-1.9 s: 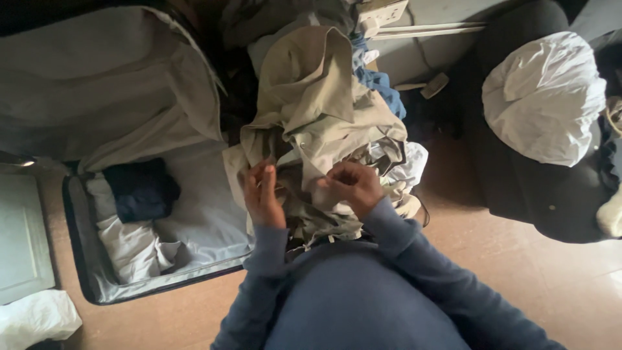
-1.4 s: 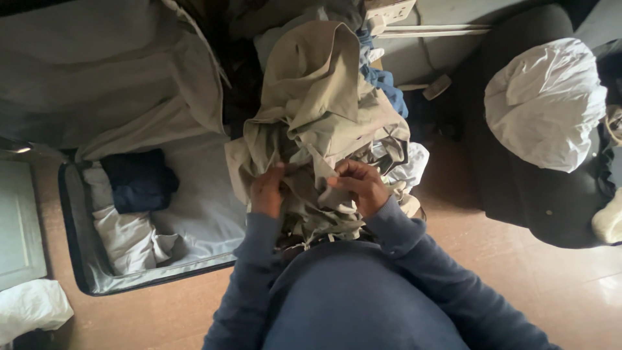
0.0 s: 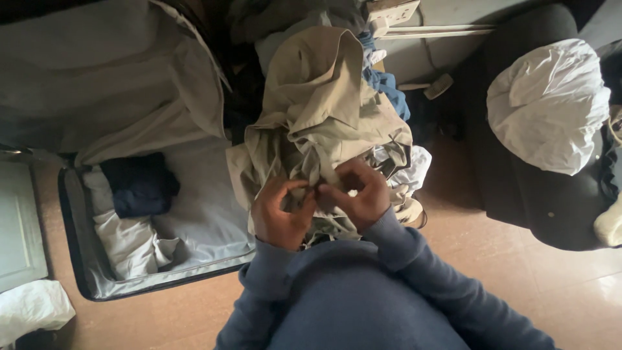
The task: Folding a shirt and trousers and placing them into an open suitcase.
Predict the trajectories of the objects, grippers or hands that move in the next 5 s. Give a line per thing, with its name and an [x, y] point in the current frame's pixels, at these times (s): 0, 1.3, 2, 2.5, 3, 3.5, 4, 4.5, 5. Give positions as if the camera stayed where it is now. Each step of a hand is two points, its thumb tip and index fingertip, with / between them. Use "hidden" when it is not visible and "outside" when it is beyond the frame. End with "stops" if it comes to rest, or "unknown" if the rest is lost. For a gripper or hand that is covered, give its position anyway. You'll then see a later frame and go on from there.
left hand: [311, 193]/[304, 183] [318, 192]/[308, 189] [315, 193]/[312, 185] [311, 185]/[311, 179] [317, 184]/[314, 175] [275, 164]/[268, 153] [321, 192]/[315, 187] [290, 185]/[286, 182] [298, 195]/[288, 186]
right hand: [324, 189]/[339, 180] [329, 192]/[327, 188] [324, 195]/[322, 181] [321, 192]/[321, 180] [332, 183]/[332, 179] [336, 186]/[337, 180] [346, 178]/[349, 174] [362, 176]/[365, 173] [350, 182]/[357, 171]

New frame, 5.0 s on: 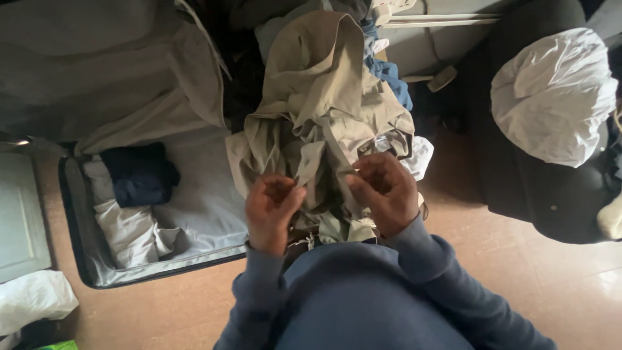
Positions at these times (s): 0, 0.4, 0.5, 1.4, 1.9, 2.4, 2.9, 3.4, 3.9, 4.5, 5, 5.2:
left hand: [298, 193]/[288, 183] [308, 195]/[299, 177] [311, 194]/[303, 178] [325, 201]/[321, 187] [325, 200]/[326, 187] [331, 198]/[330, 186] [325, 189]/[309, 170] [320, 196]/[313, 171] [319, 194]/[308, 178] [324, 198]/[314, 179] [312, 184]/[309, 174] [297, 169]/[295, 157]
right hand: [351, 180]/[358, 169] [334, 197]/[339, 169] [335, 198]/[338, 172] [337, 198]/[338, 174] [336, 198]/[337, 169] [335, 193]/[330, 170] [333, 194]/[326, 168] [330, 200]/[322, 169] [325, 201]/[322, 168] [321, 203]/[320, 182] [334, 191]/[336, 166] [322, 193]/[331, 182]

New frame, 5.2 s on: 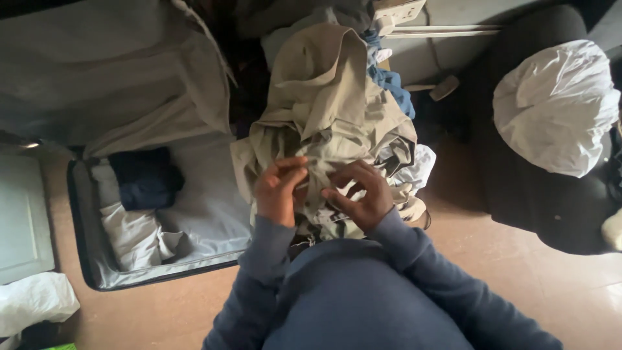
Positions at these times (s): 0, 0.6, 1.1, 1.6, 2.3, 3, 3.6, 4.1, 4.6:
left hand: [301, 171]/[300, 159] [298, 121]/[296, 100] [323, 156]/[308, 116] [330, 159]/[312, 113] [325, 180]/[312, 168] [323, 183]/[326, 170] [325, 182]/[323, 172] [323, 182]/[320, 173] [314, 186]/[318, 177]
right hand: [327, 194]/[336, 183] [348, 157]/[344, 155] [346, 163]/[344, 156] [347, 161]/[347, 151] [336, 179]/[341, 173] [344, 179]/[340, 173] [345, 181]/[340, 173] [341, 186]/[333, 174] [333, 187]/[329, 174]

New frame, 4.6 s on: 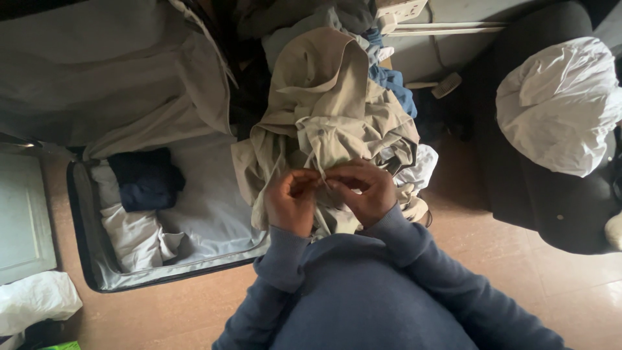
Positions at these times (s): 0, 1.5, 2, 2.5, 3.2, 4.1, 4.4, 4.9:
left hand: [314, 185]/[317, 175] [313, 182]/[318, 172] [309, 186]/[307, 173] [319, 183]/[319, 177] [318, 182]/[312, 173] [319, 185]/[316, 171] [327, 186]/[321, 170] [321, 186]/[315, 172]

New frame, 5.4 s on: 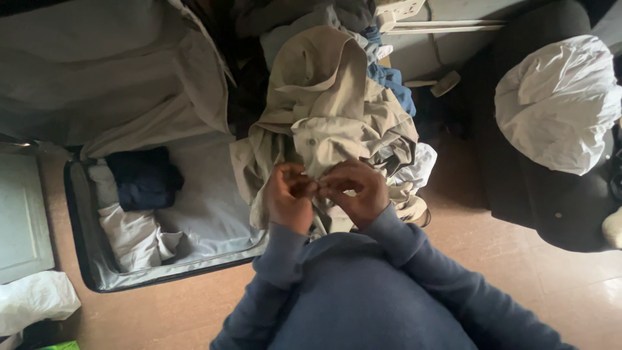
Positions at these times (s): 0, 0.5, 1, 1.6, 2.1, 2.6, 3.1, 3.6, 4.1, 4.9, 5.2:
left hand: [315, 188]/[301, 169] [314, 188]/[300, 176] [313, 188]/[297, 180] [317, 178]/[302, 167] [315, 169]/[303, 170] [321, 191]/[314, 190] [329, 189]/[329, 184] [348, 174]/[338, 175] [318, 140]/[311, 144] [305, 134]/[298, 135] [315, 135]/[309, 136]
right hand: [325, 191]/[326, 179] [328, 191]/[326, 180] [325, 192]/[328, 184] [333, 182]/[331, 183] [334, 175]/[335, 169] [345, 173]/[356, 166] [349, 177]/[352, 179] [351, 190]/[352, 182] [377, 172]/[367, 175] [394, 184]/[406, 183] [395, 180]/[395, 172]

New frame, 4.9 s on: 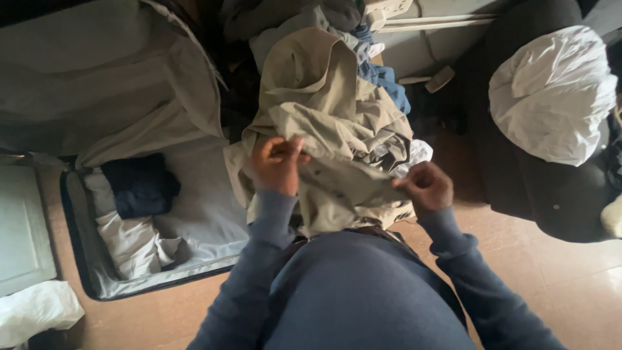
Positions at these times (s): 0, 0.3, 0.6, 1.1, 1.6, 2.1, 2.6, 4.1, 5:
left hand: [299, 140]/[293, 142] [309, 141]/[303, 142] [318, 145]/[311, 145] [329, 148]/[319, 150] [338, 178]/[331, 177] [350, 179]/[343, 177] [346, 181]/[339, 179] [339, 179]/[338, 174] [336, 181]/[334, 182]
right hand: [391, 186]/[403, 184] [391, 183]/[391, 174] [359, 170]/[354, 164] [345, 179]/[350, 174] [351, 170]/[361, 165] [361, 169]/[364, 164] [353, 177]/[356, 170] [353, 181]/[350, 173] [349, 183]/[346, 176]

